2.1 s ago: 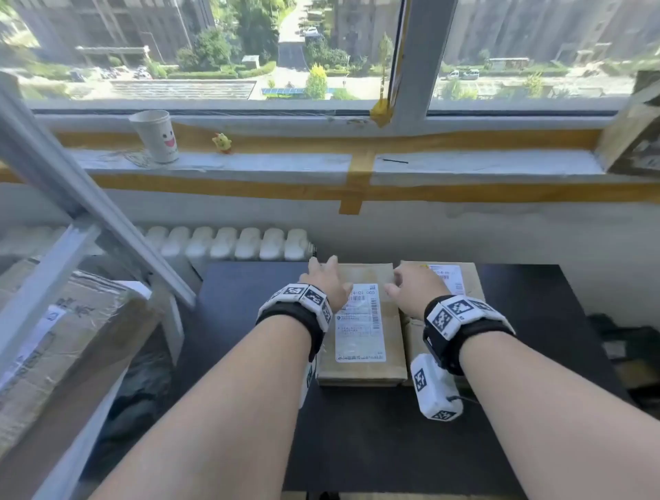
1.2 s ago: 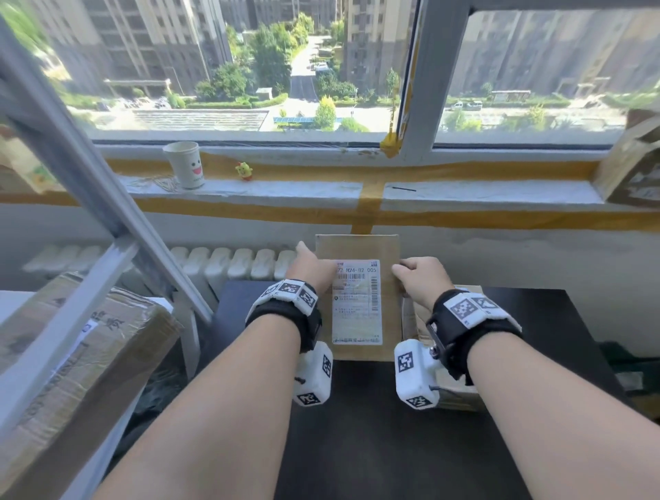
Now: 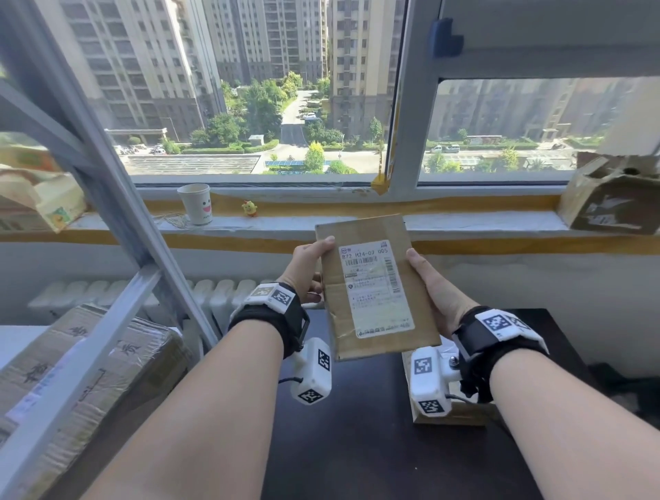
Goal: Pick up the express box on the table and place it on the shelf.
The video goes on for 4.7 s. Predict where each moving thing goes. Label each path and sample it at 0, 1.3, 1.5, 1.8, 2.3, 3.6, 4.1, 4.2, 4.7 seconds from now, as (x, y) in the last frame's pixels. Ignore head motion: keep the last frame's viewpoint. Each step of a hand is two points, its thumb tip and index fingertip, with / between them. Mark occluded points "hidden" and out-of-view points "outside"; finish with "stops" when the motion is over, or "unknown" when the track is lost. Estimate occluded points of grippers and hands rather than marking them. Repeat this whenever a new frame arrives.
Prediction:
brown cardboard box with long white label: (375, 288) outside hidden hidden hidden hidden hidden hidden hidden
left hand: (331, 238)/(335, 258) outside outside unknown
right hand: (400, 251)/(384, 281) outside outside unknown

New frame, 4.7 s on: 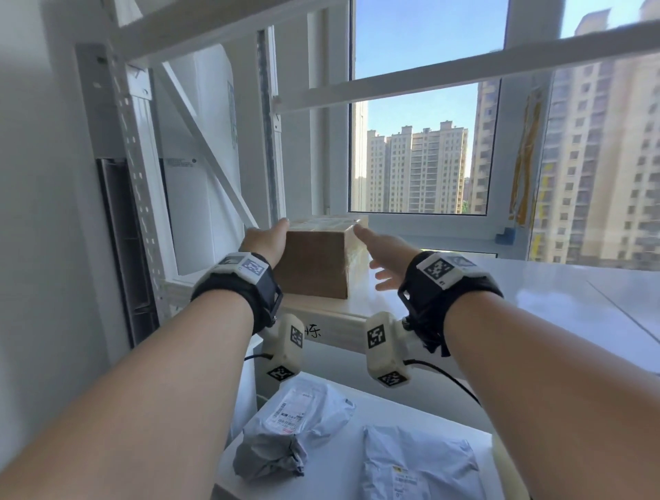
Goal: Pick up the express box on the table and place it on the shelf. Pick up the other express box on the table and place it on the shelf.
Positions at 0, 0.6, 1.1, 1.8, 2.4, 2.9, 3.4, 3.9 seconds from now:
left hand: (287, 218)/(269, 236) (556, 334)/(544, 306) unknown
right hand: (355, 225)/(366, 247) (644, 363)/(638, 342) unknown

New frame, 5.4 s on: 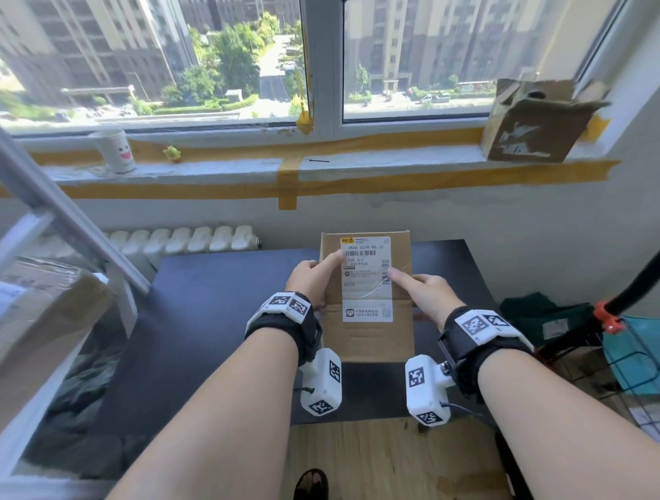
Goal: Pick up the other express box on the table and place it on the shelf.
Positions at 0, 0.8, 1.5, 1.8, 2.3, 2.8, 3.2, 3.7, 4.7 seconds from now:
brown cardboard box with yellow-marked white label: (367, 296) (265, 381) outside outside outside hidden hidden hidden hidden
left hand: (347, 249)/(338, 269) (208, 314)/(231, 322) outside outside unknown
right hand: (387, 269)/(391, 285) (274, 332)/(303, 323) outside/(1, 481) outside unknown

